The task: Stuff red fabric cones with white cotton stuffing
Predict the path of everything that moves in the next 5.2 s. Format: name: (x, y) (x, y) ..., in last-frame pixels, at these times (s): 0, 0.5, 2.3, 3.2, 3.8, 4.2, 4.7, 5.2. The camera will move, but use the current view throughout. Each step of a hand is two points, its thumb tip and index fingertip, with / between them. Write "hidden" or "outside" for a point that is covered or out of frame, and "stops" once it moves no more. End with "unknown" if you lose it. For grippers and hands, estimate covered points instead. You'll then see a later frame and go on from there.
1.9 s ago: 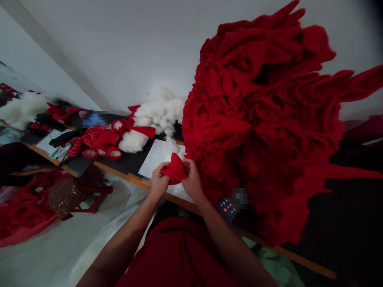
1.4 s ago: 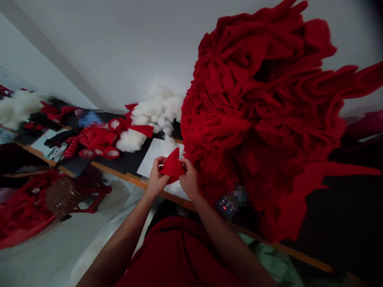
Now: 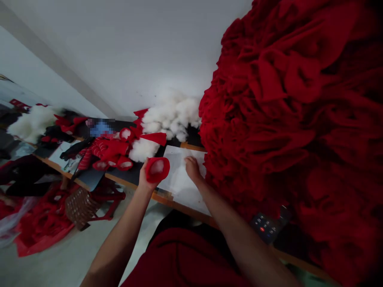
red fabric cone: (157, 170) (190, 171) (178, 171) (197, 185) (207, 188) (202, 188) stops
white cotton clump: (190, 160) (195, 189) (189, 170) hidden hidden hidden hidden hidden
left hand: (149, 159)/(153, 160) (183, 160)/(191, 163) (180, 172)/(188, 171) (189, 193)/(186, 186) (197, 194)/(199, 190) (195, 196)/(195, 185) (201, 197)/(194, 182) (204, 196)/(196, 186)
right hand: (189, 165)/(184, 161) (200, 195)/(187, 186) (184, 184)/(177, 175) (209, 190)/(206, 185) (216, 188)/(214, 181) (208, 191)/(209, 182) (210, 191)/(210, 183) (210, 187)/(210, 181)

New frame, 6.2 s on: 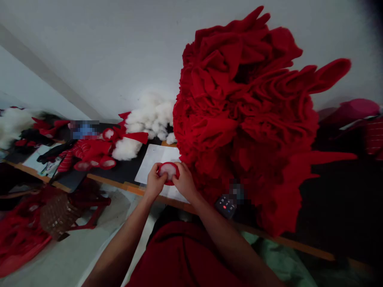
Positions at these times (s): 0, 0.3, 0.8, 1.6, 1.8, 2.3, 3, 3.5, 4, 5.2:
red fabric cone: (168, 172) (171, 171) (170, 169) (172, 170) (160, 173) (163, 167) (167, 166) (166, 168) (165, 169) (163, 170)
left hand: (165, 174)/(164, 168) (167, 173)/(165, 167) (165, 179)/(166, 170) (152, 174)/(156, 170) (151, 164)/(161, 165) (170, 171)/(157, 157) (169, 168)/(164, 156) (160, 162)/(167, 159) (163, 164)/(170, 161) (155, 166)/(162, 162)
right hand: (175, 175)/(172, 165) (180, 173)/(176, 168) (178, 177)/(174, 170) (178, 172)/(181, 167) (171, 175)/(173, 171) (173, 176)/(171, 165) (174, 182)/(164, 169) (170, 184)/(161, 171) (164, 183)/(158, 167) (168, 184)/(162, 178)

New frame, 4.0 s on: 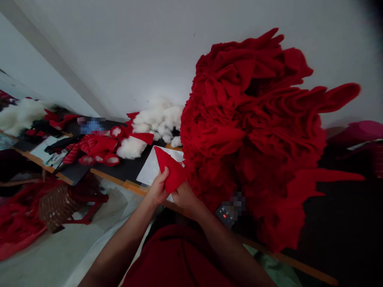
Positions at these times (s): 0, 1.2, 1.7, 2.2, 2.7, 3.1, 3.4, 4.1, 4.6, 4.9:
red fabric cone: (171, 170) (168, 170) (158, 166) (134, 162) (147, 151) (160, 157) (158, 152) (173, 154) (166, 157) (167, 161)
small white cotton tuft: hidden hidden hidden (165, 134) (161, 143) (176, 146) (175, 158) hidden hidden hidden
left hand: (169, 165)/(176, 163) (160, 166)/(168, 163) (154, 160)/(161, 160) (129, 156)/(134, 154) (144, 144)/(150, 145) (159, 152)/(161, 152) (151, 144)/(160, 145) (165, 152)/(171, 153) (157, 159)/(158, 158) (161, 165)/(163, 159)
right hand: (168, 184)/(163, 168) (173, 185)/(167, 178) (171, 177)/(163, 169) (165, 144)/(159, 140) (161, 145)/(163, 142) (176, 148)/(178, 147) (175, 158)/(176, 154) (177, 156)/(178, 151) (173, 161)/(173, 156) (172, 162)/(172, 157)

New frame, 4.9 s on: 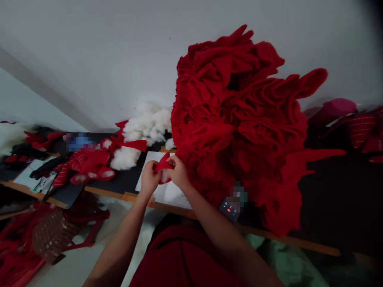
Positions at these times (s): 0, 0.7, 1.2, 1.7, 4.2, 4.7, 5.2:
red fabric cone: (137, 145) (137, 145) (137, 145) (137, 145) (137, 145) (136, 145) (146, 161)
right hand: (168, 168)/(168, 162) (170, 173)/(170, 168) (168, 177)/(169, 163) (171, 174)/(171, 164) (149, 186)/(146, 188) (143, 143)/(144, 145) (141, 169)/(137, 165)

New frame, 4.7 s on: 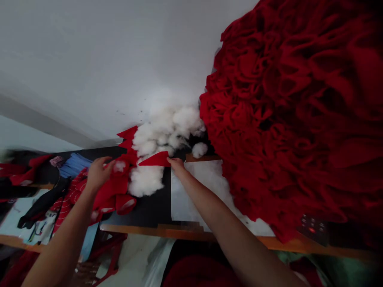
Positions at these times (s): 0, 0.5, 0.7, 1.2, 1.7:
red fabric cone: (157, 159) (188, 186) (191, 199) (205, 197) (205, 197)
white cotton tuft: hidden hidden hidden (183, 144) (202, 169)
left hand: (114, 162)/(112, 160) (186, 186)/(185, 184) (194, 202)/(193, 200) (189, 212)/(187, 201) (185, 148)/(184, 147)
right hand: (167, 156)/(168, 159) (189, 202)/(181, 197) (208, 182)/(202, 179) (182, 151)/(179, 149) (201, 162)/(199, 161)

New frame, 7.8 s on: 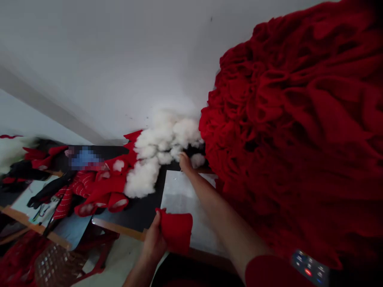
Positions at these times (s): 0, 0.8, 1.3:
red fabric cone: (176, 230) (202, 223) (205, 219)
white cotton wad: (178, 152) (205, 196) (230, 229)
left hand: (162, 210)/(166, 209) (196, 192)/(200, 188) (198, 221)/(197, 205)
right hand: (180, 158)/(175, 155) (211, 200)/(207, 195) (234, 236)/(231, 221)

